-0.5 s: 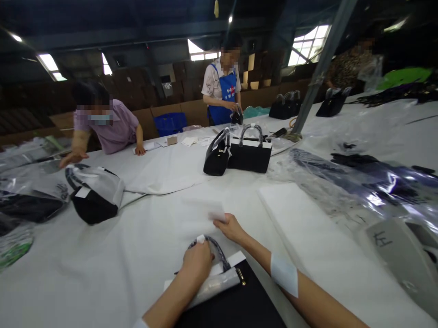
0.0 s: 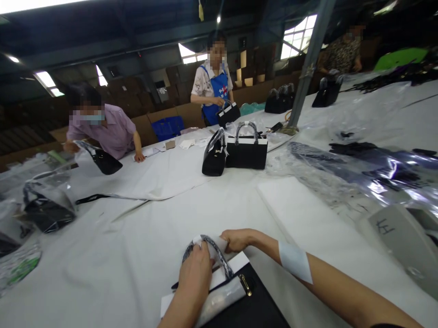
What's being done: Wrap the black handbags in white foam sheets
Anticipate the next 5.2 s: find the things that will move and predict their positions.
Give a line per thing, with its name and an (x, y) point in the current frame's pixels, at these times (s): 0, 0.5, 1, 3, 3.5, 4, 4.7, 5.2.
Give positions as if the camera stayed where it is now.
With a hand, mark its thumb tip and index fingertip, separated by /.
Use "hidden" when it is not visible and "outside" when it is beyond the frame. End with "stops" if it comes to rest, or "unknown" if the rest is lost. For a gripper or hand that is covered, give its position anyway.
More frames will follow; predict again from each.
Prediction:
black handbag: (236, 305) (232, 318) (207, 306) outside outside outside outside outside
white foam sheet: (214, 248) (213, 270) (210, 261) (222, 299) (227, 288) (202, 219) stops
left hand: (209, 259)/(206, 247) (202, 254)/(206, 248) (207, 250)/(207, 252) outside outside outside (167, 327)/(177, 310) (174, 300)/(181, 292)
right hand: (227, 249)/(226, 253) (225, 246)/(214, 236) (214, 299)/(208, 290) (233, 266)/(235, 273) (221, 270)/(226, 243) outside (234, 301)/(231, 280) (228, 277)/(225, 266)

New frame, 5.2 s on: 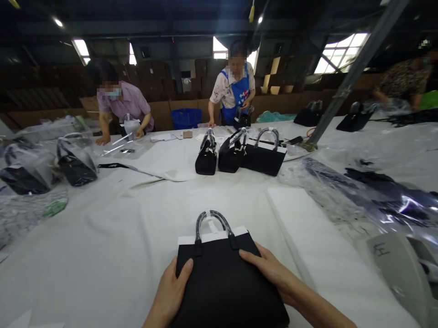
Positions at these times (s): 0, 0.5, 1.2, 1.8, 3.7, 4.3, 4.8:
black handbag: (224, 282) (225, 263) (226, 255) (225, 257) (225, 244) (215, 256) (222, 249)
white foam sheet: (216, 205) (216, 205) (207, 195) (221, 210) (221, 223) (219, 223) (218, 244)
left hand: (191, 255)/(193, 254) (192, 247)/(195, 248) (217, 222)/(223, 223) (216, 222)/(217, 214) (223, 221)/(224, 223) (203, 227)/(206, 226) (206, 266)/(205, 275)
right hand: (240, 248)/(236, 242) (241, 238)/(233, 234) (214, 192)/(216, 193) (225, 209)/(220, 209) (220, 249)/(215, 237) (232, 237)/(233, 238) (242, 270)/(228, 254)

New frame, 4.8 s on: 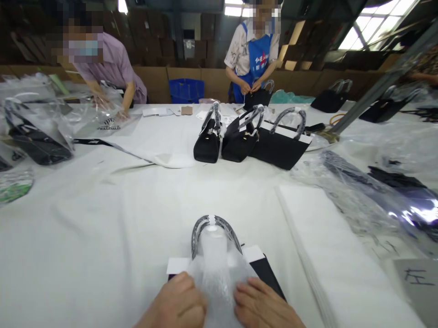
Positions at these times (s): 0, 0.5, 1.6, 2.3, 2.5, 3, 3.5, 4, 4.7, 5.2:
black handbag: (224, 290) (225, 290) outside outside outside outside outside outside outside outside
white foam sheet: (219, 278) (222, 271) (214, 292) (214, 321) (216, 319) outside outside (196, 324) outside outside
left hand: (199, 317)/outside (228, 302)/(237, 278) outside outside outside outside outside outside outside outside
right hand: outside/(236, 310) outside/(237, 318) outside outside outside outside outside (207, 304)/(198, 278) outside (201, 278)/(208, 279)

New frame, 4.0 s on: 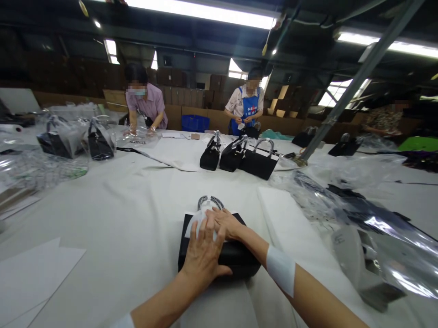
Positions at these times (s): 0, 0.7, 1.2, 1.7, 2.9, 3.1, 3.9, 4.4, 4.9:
black handbag: (219, 244) (216, 244) (220, 248) (216, 247) (217, 261) (220, 257) (220, 254) (222, 251) (224, 250)
white foam sheet: (204, 226) (213, 224) (213, 230) (209, 228) outside (216, 318) (221, 262) (223, 258) (225, 255)
left hand: (231, 267)/(224, 223) (229, 272)/(218, 228) (220, 248)/(219, 242) (227, 288)/(223, 240) (217, 286)/(233, 256) (224, 278)/(231, 255) (212, 263)/(211, 250) (210, 254)/(200, 251) (206, 243)/(201, 251)
right hand: (209, 224)/(204, 217) (226, 235)/(223, 240) (208, 204)/(210, 212) (209, 204)/(206, 206) outside (236, 314)/(230, 315) (230, 241)/(235, 246) (235, 240)/(239, 246) (241, 229)/(244, 232)

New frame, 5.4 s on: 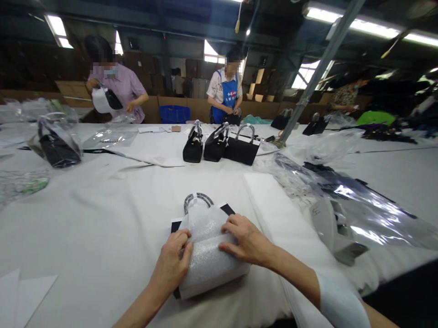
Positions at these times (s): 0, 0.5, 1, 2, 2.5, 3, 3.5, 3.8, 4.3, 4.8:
black handbag: (209, 246) (212, 245) (212, 244) hidden hidden (200, 247) (204, 248) stops
white foam sheet: (211, 251) (213, 248) (214, 244) hidden hidden (202, 246) (207, 246) (206, 246) (206, 244) (200, 244)
piece of clear tape: hidden hidden hidden hidden (370, 248) (369, 293) (276, 275) (226, 247) (217, 223) hidden
left hand: (191, 241)/(189, 250) (192, 239)/(194, 241) (216, 278)/(219, 239) unknown
right hand: (220, 244)/(222, 234) (218, 236)/(222, 229) (226, 222)/(227, 221) (366, 233)/(364, 237) (375, 243)/(373, 249) (379, 277)/(380, 277) (278, 271)/(273, 274) (230, 249)/(231, 252) (225, 238)/(213, 215) (207, 210)/(212, 200)

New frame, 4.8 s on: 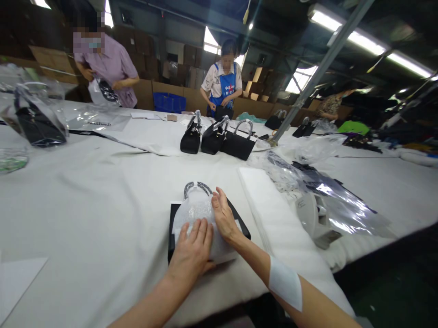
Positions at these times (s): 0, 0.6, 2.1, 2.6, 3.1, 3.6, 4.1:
white foam sheet: (203, 228) (208, 237) hidden hidden (200, 239) (207, 237) (208, 237)
piece of clear tape: hidden hidden hidden (341, 245) (343, 268) (221, 255) (180, 227)
left hand: (210, 258)/(210, 226) (187, 230)/(184, 232) unknown
right hand: (213, 196)/(215, 187) (200, 210)/(200, 201) (336, 221)/(335, 224) (343, 243)/(341, 251) (348, 259)/(346, 267) (224, 259)/(221, 259) (186, 231)/(189, 226)

